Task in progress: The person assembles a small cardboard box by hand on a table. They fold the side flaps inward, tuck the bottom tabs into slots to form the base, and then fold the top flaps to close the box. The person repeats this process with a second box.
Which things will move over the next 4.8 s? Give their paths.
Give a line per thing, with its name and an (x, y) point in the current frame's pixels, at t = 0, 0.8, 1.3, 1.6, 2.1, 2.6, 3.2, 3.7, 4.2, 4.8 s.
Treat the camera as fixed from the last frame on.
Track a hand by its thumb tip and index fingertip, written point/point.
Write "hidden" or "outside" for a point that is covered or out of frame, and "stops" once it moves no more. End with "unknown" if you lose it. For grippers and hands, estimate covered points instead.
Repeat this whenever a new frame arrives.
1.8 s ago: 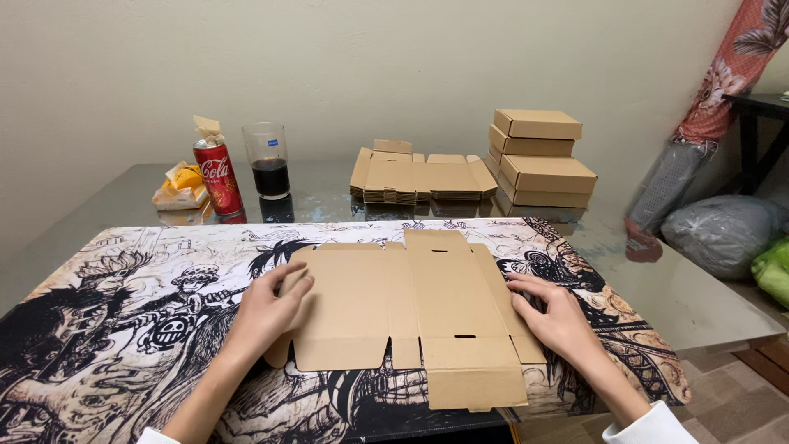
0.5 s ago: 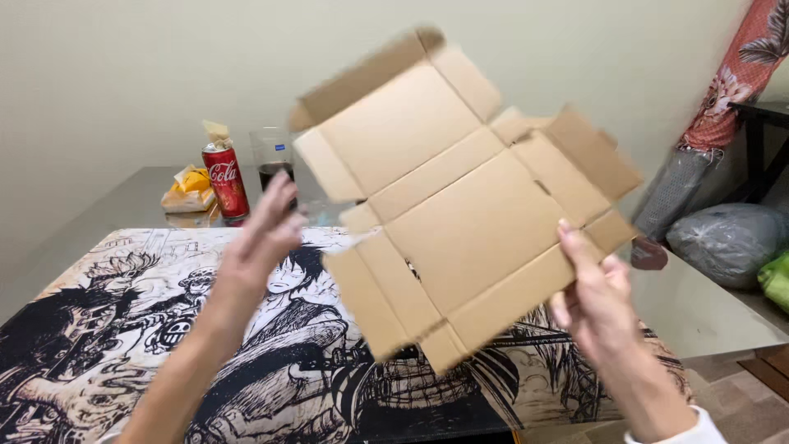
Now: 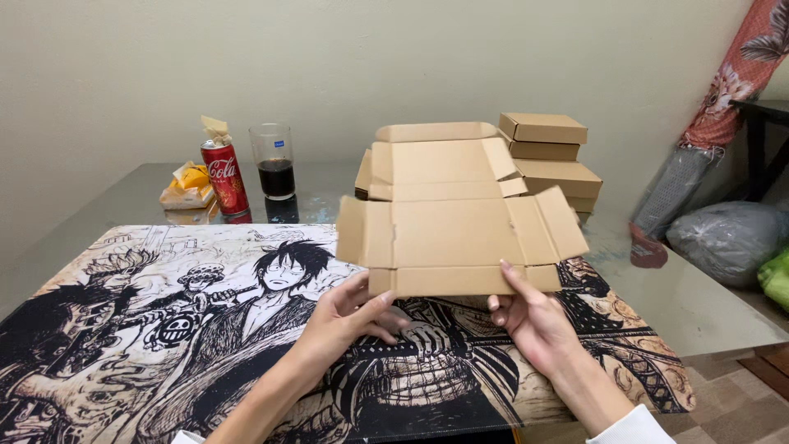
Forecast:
flat unfolded cardboard box blank: (446, 197) (421, 178) (421, 177) (419, 180) (413, 183) (412, 185) (416, 179) (428, 178) (423, 175) (420, 179)
left hand: (392, 302)/(400, 292) (378, 290)/(379, 296) (378, 291)/(378, 288) (376, 292)/(373, 282) (375, 294)/(370, 285) (371, 295)/(361, 300) (371, 291)/(365, 285) (377, 295)/(371, 284) (374, 294)/(363, 281) (375, 293)/(370, 291)
right hand: (502, 274)/(501, 268) (493, 281)/(489, 275) (489, 281)/(496, 278) (491, 282)/(497, 278) (491, 283)/(493, 277) (487, 287)/(493, 288) (488, 285)/(487, 281) (496, 285)/(493, 279) (494, 284)/(492, 280) (490, 287)/(494, 283)

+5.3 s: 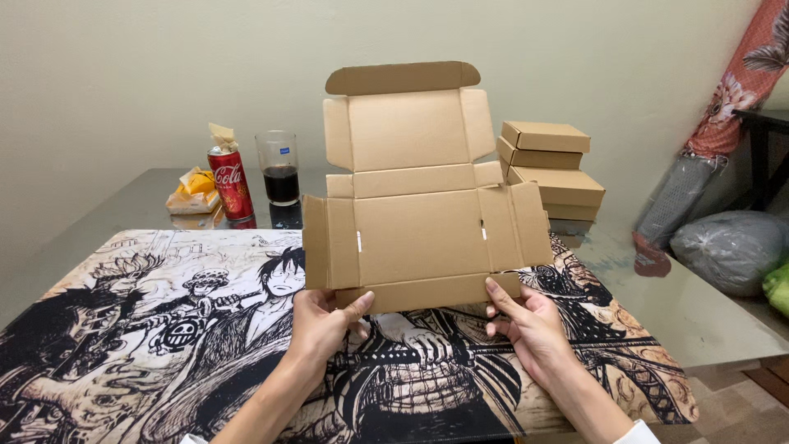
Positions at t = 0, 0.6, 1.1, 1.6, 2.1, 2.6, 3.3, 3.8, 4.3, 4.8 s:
flat unfolded cardboard box blank: (414, 189) (421, 185) (418, 189) (426, 190) (427, 188) (426, 192) (424, 202) (427, 206) (433, 214) (441, 204)
left hand: (375, 300)/(369, 299) (378, 298)/(371, 298) (375, 299)/(370, 292) (376, 302)/(369, 297) (382, 305)/(377, 297) (386, 310)/(377, 304) (395, 316)/(379, 283) (392, 310)/(380, 287) (391, 308)/(375, 281) (397, 314)/(368, 292)
right hand: (488, 294)/(492, 286) (494, 292)/(496, 294) (498, 289)/(522, 286) (493, 293)/(494, 281) (495, 290)/(496, 280) (494, 293)/(495, 288) (493, 291)/(501, 286) (497, 288)/(498, 288) (489, 294)/(491, 297) (480, 304)/(478, 310)

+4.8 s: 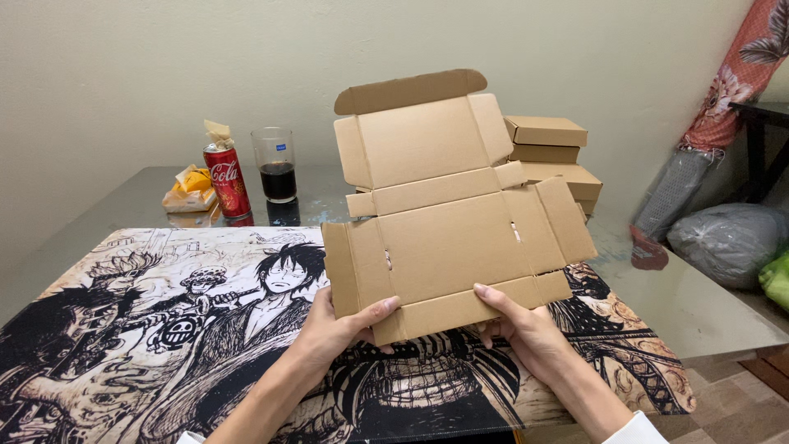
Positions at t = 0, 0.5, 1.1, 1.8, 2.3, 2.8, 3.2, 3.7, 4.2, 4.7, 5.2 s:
flat unfolded cardboard box blank: (438, 199) (435, 208) (449, 202) (439, 208) (406, 221) (390, 227) (388, 230) (390, 233) (382, 229) (381, 234) (375, 225)
left hand: (394, 308)/(365, 287) (395, 305)/(378, 286) (385, 302)/(390, 293) (382, 303)/(378, 294) (357, 280)/(378, 287) (393, 303)/(385, 281) (384, 292)/(388, 289) (404, 310)/(405, 326) (394, 301)/(388, 293) (403, 307)/(407, 312) (393, 298)/(385, 287)
right hand: (478, 298)/(476, 304) (488, 289)/(491, 286) (483, 293)/(488, 302) (474, 306)/(470, 311) (483, 295)/(476, 288) (471, 302)/(462, 295) (473, 304)/(464, 296) (488, 286)/(479, 275) (473, 298)/(465, 281) (478, 293)/(468, 287) (469, 298)/(462, 298)

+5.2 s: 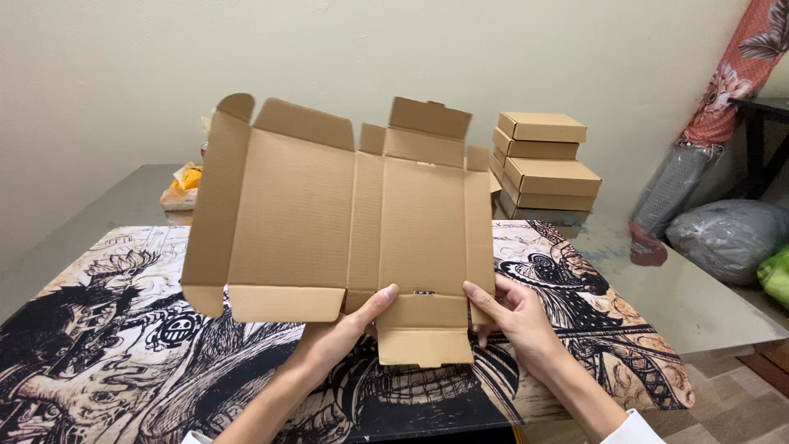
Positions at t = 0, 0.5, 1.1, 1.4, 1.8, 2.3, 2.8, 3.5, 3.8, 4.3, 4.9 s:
flat unfolded cardboard box blank: (374, 222) (369, 224) (359, 220) (365, 221) (369, 225) (370, 236) (374, 240) (354, 227) (347, 225) (343, 237) (339, 237)
left hand: (392, 295)/(384, 284) (392, 294)/(384, 288) (384, 292)/(390, 290) (388, 297)/(394, 291) (391, 297)/(397, 299) (403, 307)/(403, 300) (408, 314)/(401, 301) (394, 295)/(382, 279) (395, 293)/(379, 281) (421, 322)/(422, 317) (415, 328)/(412, 329)
right hand: (469, 295)/(462, 295) (470, 295)/(464, 294) (484, 288)/(481, 291) (470, 295)/(475, 308) (469, 302)/(463, 304) (463, 309)/(461, 318) (460, 319)/(451, 309) (458, 315)/(449, 310) (460, 313)/(450, 309) (468, 309)/(463, 308) (461, 311)/(451, 302)

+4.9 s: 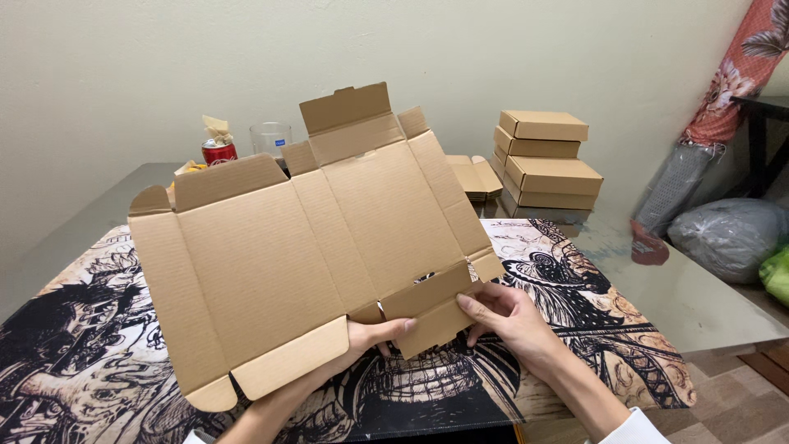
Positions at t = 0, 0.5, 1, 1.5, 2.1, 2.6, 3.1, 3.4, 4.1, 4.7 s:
flat unfolded cardboard box blank: (340, 236) (342, 239) (345, 240) (341, 238) (352, 244) (351, 240) (359, 242) (358, 245) (374, 224) (424, 212)
left hand: (415, 326)/(413, 327) (414, 328)/(414, 324) (416, 331)/(416, 321) (411, 327)/(411, 319) (422, 336)/(415, 326) (423, 335)/(414, 338) (420, 338)/(410, 294) (426, 341)/(422, 321) (395, 299)/(413, 311) (384, 292)/(393, 290)
right hand: (462, 309)/(452, 300) (466, 310)/(455, 305) (462, 313)/(453, 302) (455, 308)/(452, 309) (457, 320)/(463, 302) (450, 320)/(449, 306) (446, 334)/(444, 293) (450, 329)/(442, 297) (451, 313)/(449, 292) (519, 266)/(540, 283)

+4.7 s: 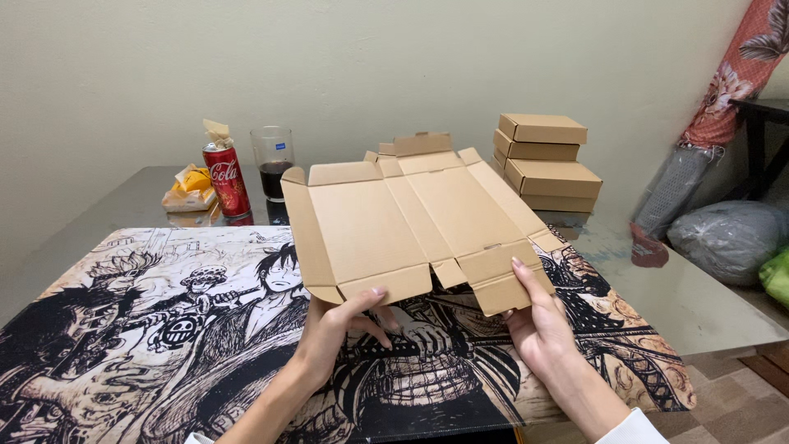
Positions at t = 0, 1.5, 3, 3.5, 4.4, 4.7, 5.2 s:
flat unfolded cardboard box blank: (423, 215) (447, 198) (442, 210) (468, 221) (467, 216) stops
left hand: (383, 295)/(393, 292) (380, 293)/(379, 285) (400, 318)/(397, 308) (413, 332)/(406, 304) (416, 336)/(406, 313) (416, 336)/(408, 315) (415, 334)/(408, 320)
right hand: (518, 269)/(539, 285) (494, 282)/(490, 284) (498, 278)/(499, 310) (494, 276)/(487, 310) (481, 286)/(481, 314) (481, 288)/(479, 301) (492, 280)/(489, 294)

